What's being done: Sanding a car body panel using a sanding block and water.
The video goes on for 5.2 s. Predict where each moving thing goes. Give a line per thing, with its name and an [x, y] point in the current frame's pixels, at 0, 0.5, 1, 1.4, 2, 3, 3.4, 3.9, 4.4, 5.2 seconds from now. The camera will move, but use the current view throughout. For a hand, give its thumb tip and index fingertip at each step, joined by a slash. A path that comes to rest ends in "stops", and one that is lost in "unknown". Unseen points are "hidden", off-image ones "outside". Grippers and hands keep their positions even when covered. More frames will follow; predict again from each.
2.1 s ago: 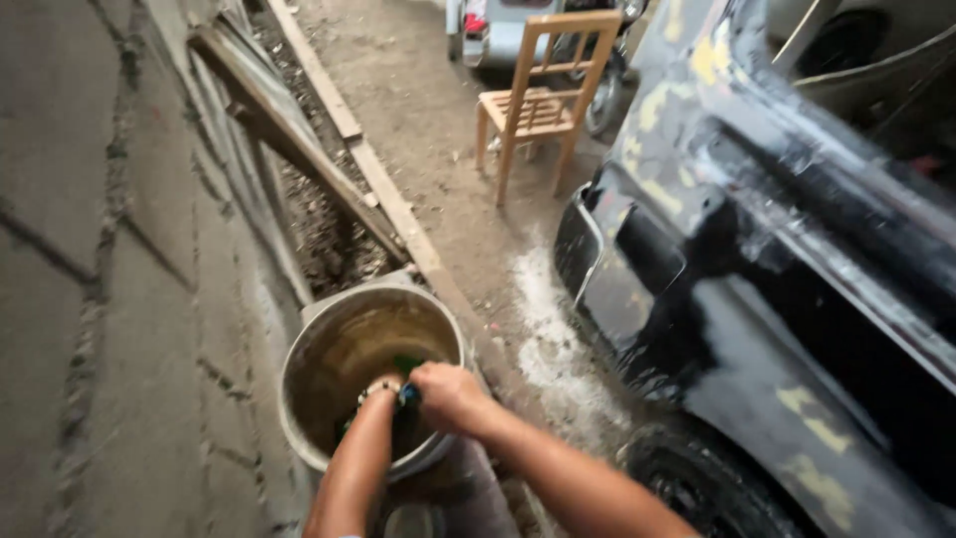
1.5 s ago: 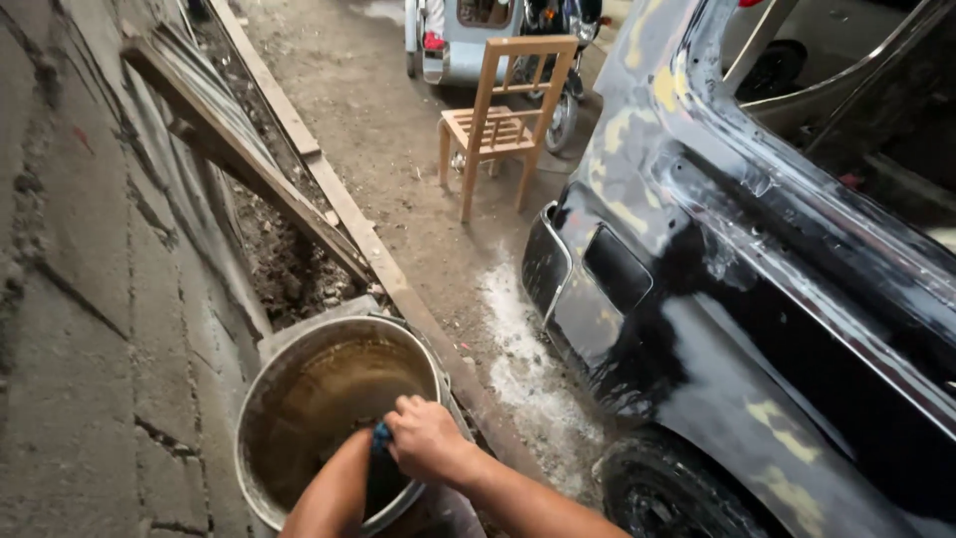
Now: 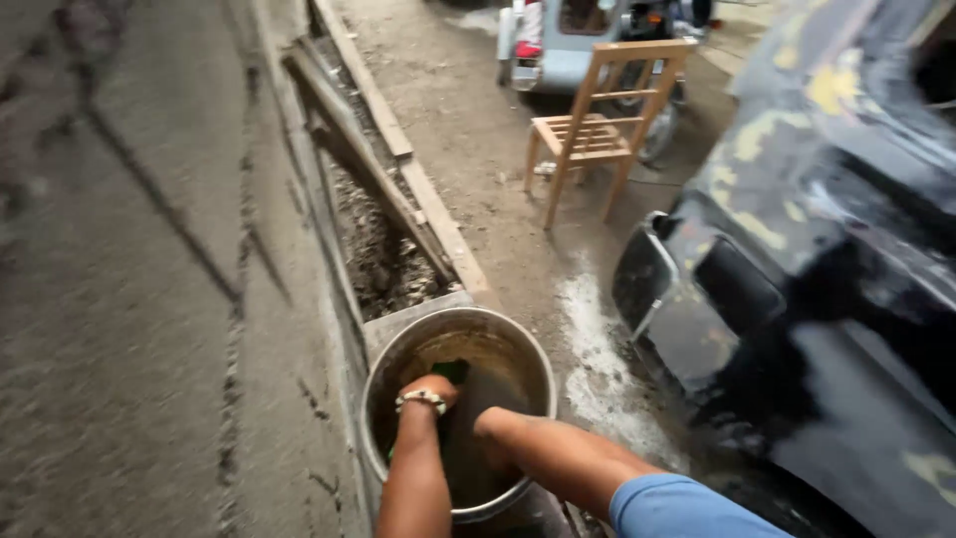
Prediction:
green sanding block: [442, 381] [435, 424] [436, 355] [507, 337] outside outside outside outside outside outside
blue cloth: hidden [450, 389] [468, 361] [554, 314] outside outside outside outside outside outside
left hand: [457, 391]/[447, 395] [462, 392]/[461, 395] [463, 332]/[472, 332] [506, 303]/[516, 313] outside/[941, 521] outside outside outside outside outside
right hand: [423, 433]/[433, 424] [458, 394]/[470, 391] [441, 385]/[475, 325] [541, 325]/[549, 297] outside outside outside outside outside outside

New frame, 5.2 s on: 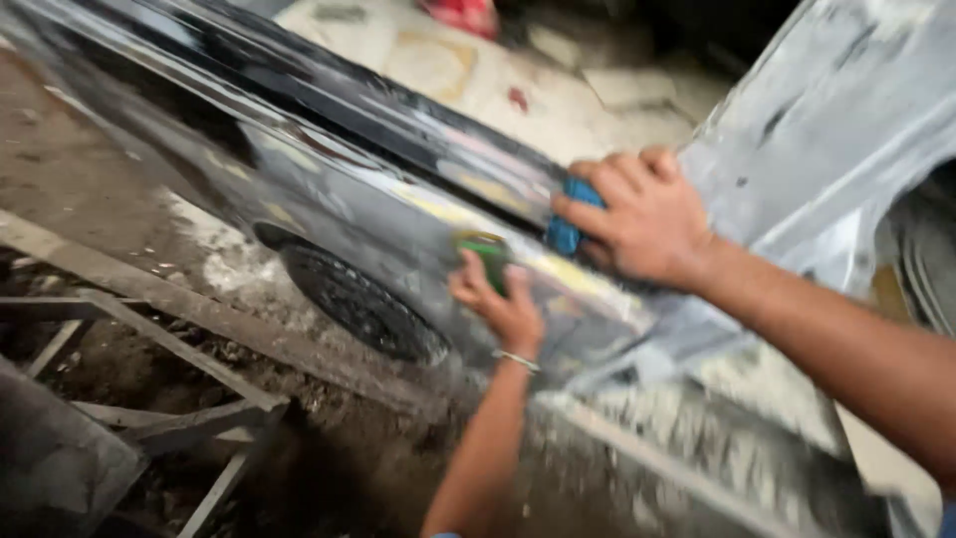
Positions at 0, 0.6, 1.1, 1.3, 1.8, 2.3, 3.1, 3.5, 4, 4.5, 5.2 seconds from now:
green sanding block: [487, 265] [477, 230] [453, 243] [530, 290] [495, 260] [514, 232] [565, 257] [594, 274] [601, 275] [656, 344] [669, 334]
blue cloth: [572, 217] [619, 198] [593, 205] [594, 208] [606, 200] [663, 189] [727, 206] [719, 210] [726, 211] [737, 220] [742, 221]
left hand: [504, 265]/[452, 250] [506, 227]/[468, 220] [489, 250]/[447, 234] [548, 291]/[516, 265] [528, 266]/[486, 243] [544, 232]/[508, 210] [592, 262]/[551, 237] [622, 281]/[575, 257] [636, 284]/[600, 261] [663, 332]/[645, 308] [680, 337]/[678, 320]
right hand: [589, 246]/[556, 205] [625, 233]/[619, 196] [599, 235]/[601, 199] [595, 234]/[599, 201] [614, 234]/[617, 196] [662, 220]/[674, 180] [728, 235]/[710, 199] [721, 236]/[713, 206] [728, 234]/[726, 205] [741, 235]/[732, 213] [742, 242]/[740, 212]

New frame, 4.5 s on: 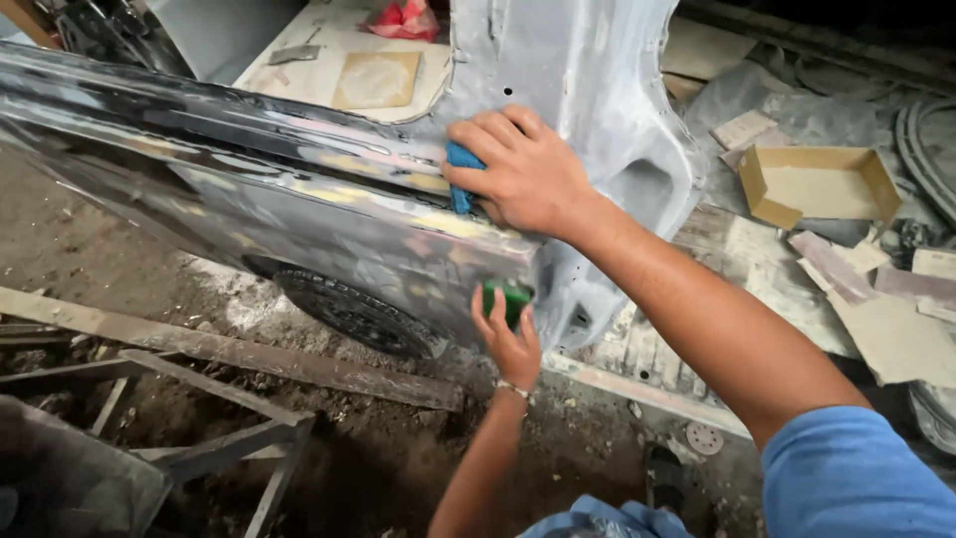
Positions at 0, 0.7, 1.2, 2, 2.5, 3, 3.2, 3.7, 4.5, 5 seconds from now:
green sanding block: [508, 303] [509, 292] [510, 307] [507, 302] [463, 265] [470, 276] [477, 279] [449, 253] [451, 273] [430, 262]
left hand: [518, 292]/[489, 271] [530, 294]/[505, 277] [532, 311]/[506, 294] [533, 306]/[517, 288] [503, 270]/[475, 251] [495, 274]/[462, 259] [508, 275]/[479, 256] [484, 258]/[452, 240] [481, 272]/[438, 255] [462, 259]/[420, 247]

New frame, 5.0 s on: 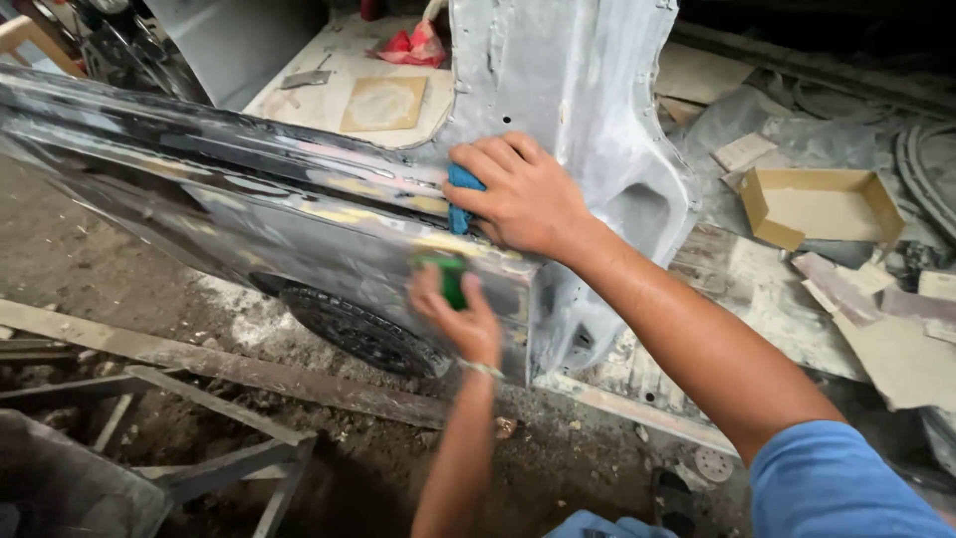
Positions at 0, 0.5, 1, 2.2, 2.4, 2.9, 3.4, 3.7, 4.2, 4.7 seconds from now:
green sanding block: [445, 282] [472, 301] [443, 292] [444, 280] [414, 271] [458, 309] [445, 294] [436, 290] [498, 319] [497, 322]
blue cloth: [463, 196] [436, 216] [438, 232] [432, 204] [429, 198] [447, 217] [442, 207] stops
left hand: [476, 280]/[435, 268] [494, 292]/[448, 277] [472, 289]/[430, 275] [472, 279]/[435, 258] [444, 271]/[401, 246] [461, 298]/[428, 274] [444, 284]/[413, 259] [433, 277]/[389, 258] [504, 309]/[473, 284] [507, 314]/[474, 291]
right hand: [484, 219]/[454, 191] [455, 228]/[432, 211] [442, 241]/[416, 229] [454, 228]/[415, 197] [454, 226]/[409, 192] [465, 237]/[434, 211] [464, 228]/[434, 206] [464, 227]/[432, 206] [463, 230]/[434, 206] [453, 233]/[430, 208]

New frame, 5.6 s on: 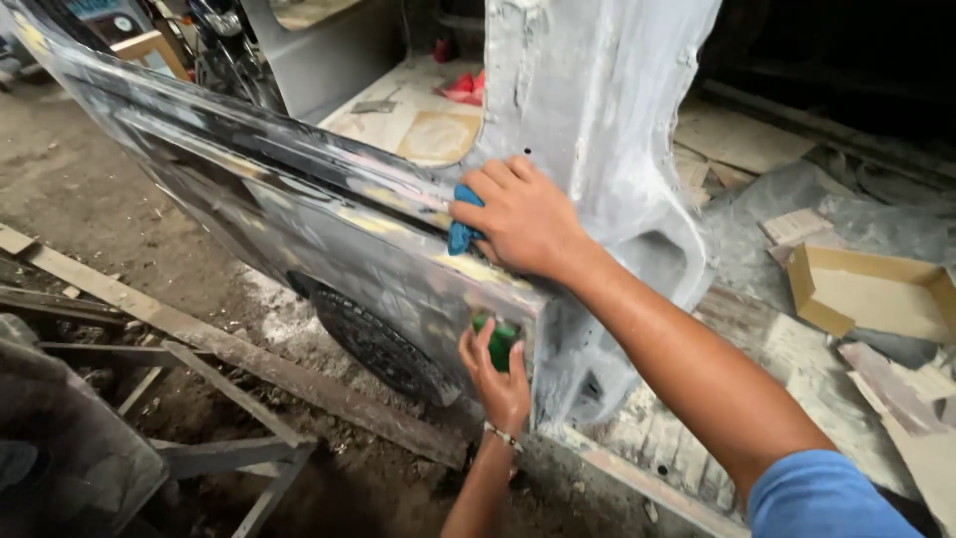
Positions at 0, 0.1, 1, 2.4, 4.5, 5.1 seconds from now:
green sanding block: [497, 342] [476, 305] [462, 329] [477, 340] [445, 287] [457, 302]
blue cloth: [465, 218] [467, 214] [461, 243] [516, 328] [489, 290] [499, 306]
left hand: [516, 336]/[487, 313] [500, 306]/[468, 282] [490, 328]/[455, 312] [498, 342]/[454, 311] [469, 305]/[451, 268] [477, 326]/[467, 287]
right hand: [481, 235]/[464, 212] [481, 236]/[462, 212] [477, 249]/[460, 234] [512, 329]/[499, 310] outside unknown

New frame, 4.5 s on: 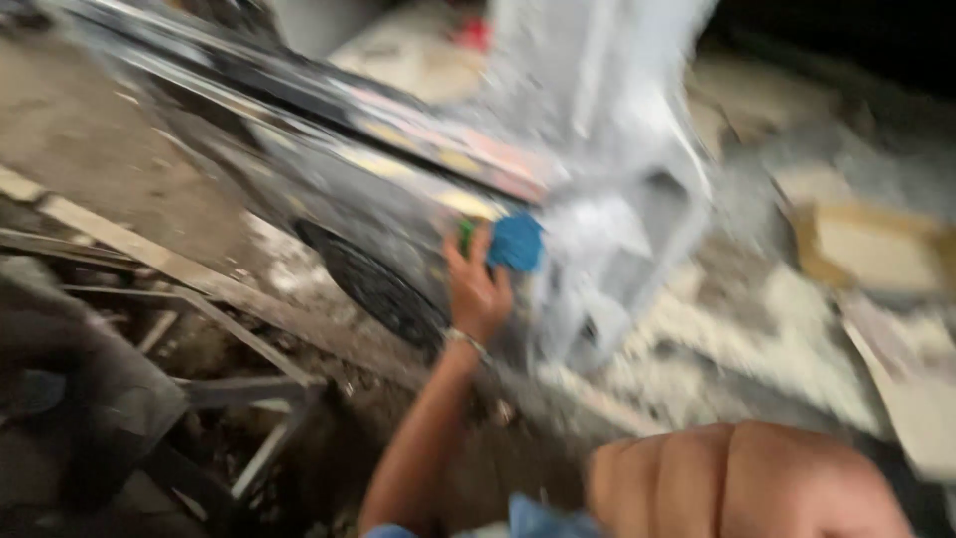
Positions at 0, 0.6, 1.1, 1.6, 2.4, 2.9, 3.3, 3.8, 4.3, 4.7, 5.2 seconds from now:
green sanding block: [472, 239] [483, 255] [467, 255] [483, 265] [388, 232] [425, 262] [457, 270] [485, 288] [432, 274] [437, 285] [441, 292]
blue cloth: [515, 242] [524, 259] [509, 259] [498, 257] [437, 192] [431, 187] [429, 185] [429, 181] [427, 182] [427, 181] [435, 176]
left hand: [495, 258]/[479, 220] [503, 279]/[494, 240] [491, 280]/[476, 239] [486, 277]/[451, 238] [414, 235]/[381, 224] [458, 264]/[421, 250] [470, 268]/[433, 253] [493, 280]/[454, 262] [457, 275]/[426, 266] [454, 283]/[428, 276] [462, 286]/[435, 284]

